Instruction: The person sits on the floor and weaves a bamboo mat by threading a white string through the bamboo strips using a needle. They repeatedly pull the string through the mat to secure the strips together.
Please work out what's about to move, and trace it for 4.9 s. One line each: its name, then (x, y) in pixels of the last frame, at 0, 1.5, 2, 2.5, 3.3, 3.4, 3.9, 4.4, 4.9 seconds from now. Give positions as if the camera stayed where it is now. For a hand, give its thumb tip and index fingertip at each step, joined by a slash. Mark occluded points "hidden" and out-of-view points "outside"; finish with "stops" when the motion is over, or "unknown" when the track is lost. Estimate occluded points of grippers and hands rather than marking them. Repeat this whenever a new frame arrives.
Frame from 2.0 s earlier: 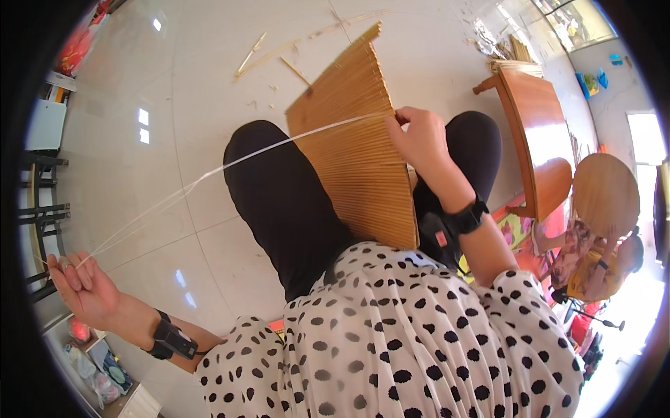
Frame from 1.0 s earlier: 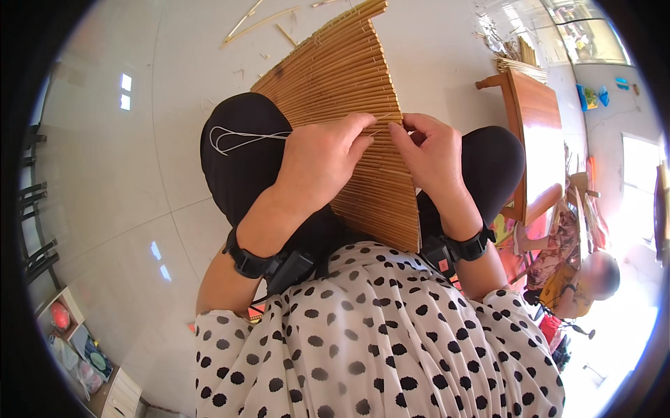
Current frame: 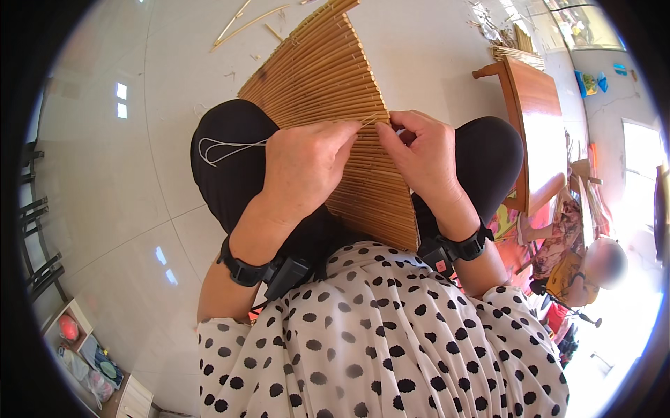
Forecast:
bamboo mat: (330, 104) (259, 117) (235, 117) (233, 110) (240, 106) (240, 106) (242, 104) (239, 101) (303, 153)
needle with white string: (256, 144) (230, 168) (247, 178) (247, 175) (259, 168) (261, 170) (263, 168) (257, 156) (257, 156)
left hand: (348, 136)/(354, 125) (268, 174)/(270, 160) (227, 194)/(229, 178) (222, 199)/(230, 173) (236, 176)/(243, 157) (239, 170)/(244, 157) (238, 166)/(236, 164) (198, 138)/(195, 96) (243, 63)/(279, 42)
right hand: (378, 128)/(384, 123) (317, 185)/(316, 154) (297, 198)/(278, 144) (301, 191)/(277, 142) (308, 185)/(283, 144) (305, 188)/(281, 143) (304, 184)/(281, 138) (299, 184)/(288, 129) (319, 149)/(314, 104)

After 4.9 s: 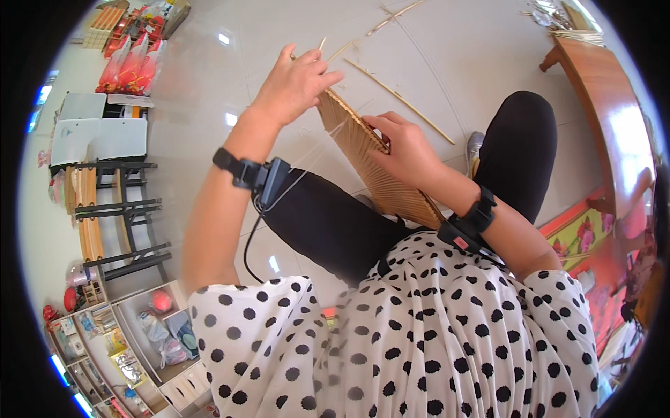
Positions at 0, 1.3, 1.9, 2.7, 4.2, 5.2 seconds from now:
bamboo mat: (364, 157) (448, 105) (444, 116) (429, 136) (407, 141) (407, 132)
needle with white string: (314, 155) (437, 116) (454, 127) (415, 120) (334, 147) (329, 165)
left hand: (312, 99)/(330, 81) (427, 169)/(423, 163) (460, 140)/(462, 132) (388, 119)/(394, 114) (244, 143)/(249, 134) (402, 153)/(405, 143)
right hand: (373, 152)/(362, 119) (431, 132)/(449, 129) (465, 151)/(475, 139) (454, 151)/(463, 133) (435, 158)/(442, 147) (436, 156)/(440, 137)

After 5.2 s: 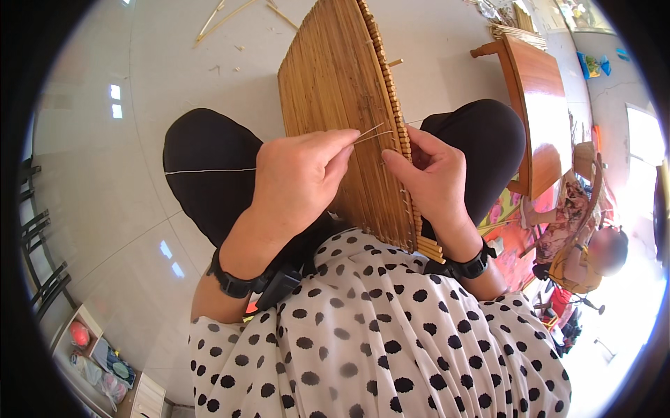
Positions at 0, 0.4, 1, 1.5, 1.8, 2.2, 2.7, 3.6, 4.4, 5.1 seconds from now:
bamboo mat: (345, 117) (345, 116) (348, 118) (348, 117) (348, 117) (348, 117) (351, 115) (349, 116) (354, 111) (367, 98)
needle with white string: (241, 170) (244, 171) (255, 178) (256, 175) (259, 176) (271, 181) (253, 177) (268, 179) (249, 173) (251, 148)
left hand: (346, 150)/(351, 138) (349, 150)/(355, 135) (358, 166)/(367, 149) (364, 156)/(365, 141) (367, 161)/(375, 143) (379, 181)/(377, 171) (358, 157)/(363, 142) (379, 175)/(380, 166) (346, 140)/(352, 131) (376, 130)/(374, 124)

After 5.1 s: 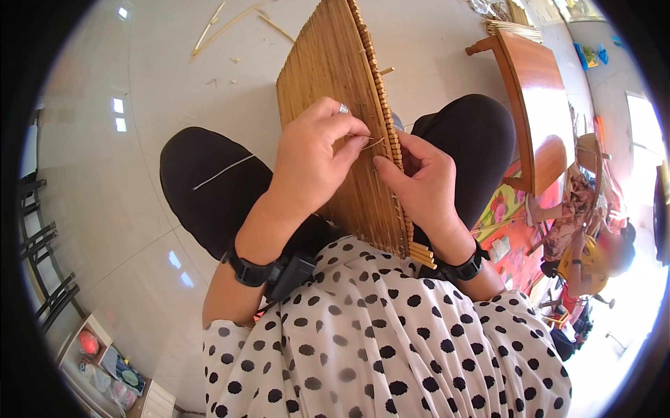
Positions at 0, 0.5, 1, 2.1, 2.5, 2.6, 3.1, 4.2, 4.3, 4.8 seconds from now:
bamboo mat: (352, 104) (339, 92) (336, 99) (336, 99) (342, 116) (343, 118) (342, 111) (349, 118) (348, 118) (347, 112)
needle with white string: (239, 163) (372, 131) (379, 116) (377, 140) (343, 129) (344, 129) (380, 140) (349, 129) (348, 130) (385, 145)
left hand: (360, 137)/(358, 131) (365, 128)/(362, 125) (366, 133)/(369, 131) (365, 134)/(365, 129) (375, 154)/(378, 146) (376, 153)/(377, 144) (374, 138)/(372, 134) (385, 152)/(384, 146) (384, 153)/(385, 147) (382, 139)/(376, 134)

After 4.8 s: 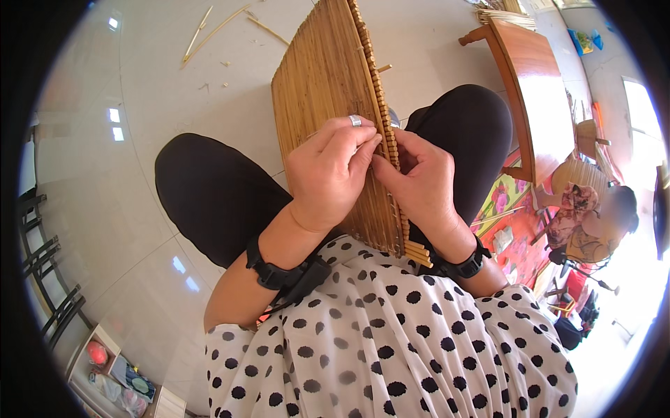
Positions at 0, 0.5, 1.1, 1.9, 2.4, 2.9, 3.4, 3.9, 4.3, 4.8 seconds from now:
bamboo mat: (337, 110) (339, 109) (342, 112) (342, 112) (345, 106) (343, 109) (335, 105) (323, 115) (314, 119) (314, 122)
needle with white string: (377, 142) (379, 142) (324, 133) (338, 126) (375, 144) (364, 152) (372, 134) (356, 138) (308, 124) (311, 131)
left hand: (374, 136)/(367, 131) (372, 137)/(369, 132) (375, 148)/(372, 143) (377, 147)/(377, 141) (375, 138)/(368, 132) (372, 140)/(374, 130) (365, 136)/(361, 128) (349, 141)/(347, 132) (344, 141)/(342, 132) (351, 153)/(354, 141)
right hand: (375, 158)/(379, 136) (375, 158)/(381, 140) (377, 159)/(381, 136) (377, 162)/(383, 146) (376, 161)/(383, 141) (375, 160)/(382, 142) (373, 156)/(376, 137) (368, 165)/(373, 137) (359, 167)/(366, 139) (360, 168)/(366, 140)

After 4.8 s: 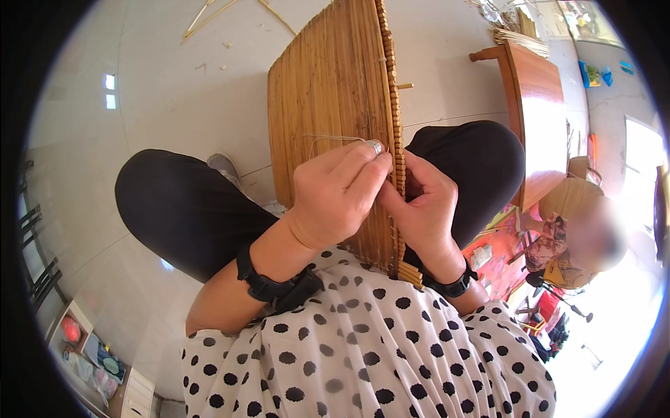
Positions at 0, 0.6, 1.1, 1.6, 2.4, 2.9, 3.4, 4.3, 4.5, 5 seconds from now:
bamboo mat: (339, 127) (341, 124) (343, 126) (346, 124) (348, 125) (350, 125) (351, 125) (351, 136) (347, 142) (356, 140)
needle with white string: (340, 138) (327, 137) (342, 139) (334, 139) (353, 139) (343, 139) (354, 137) (221, 207) (236, 206) (211, 167)
left hand: (375, 165)/(383, 156) (377, 155)/(378, 147) (381, 166)/(386, 156) (383, 159)/(382, 150) (385, 167)/(391, 158) (385, 155)/(387, 147) (388, 162)/(391, 154) (68, 270)/(62, 252) (124, 244)/(114, 211) (63, 293)/(56, 269)
right hand: (377, 179)/(387, 154) (383, 177)/(390, 151) (379, 178)/(389, 160) (381, 178)/(392, 156) (386, 175)/(394, 158) (386, 176)/(392, 159) (384, 173)/(393, 157) (387, 156)/(393, 135) (386, 149)/(389, 130) (388, 142)/(391, 122)

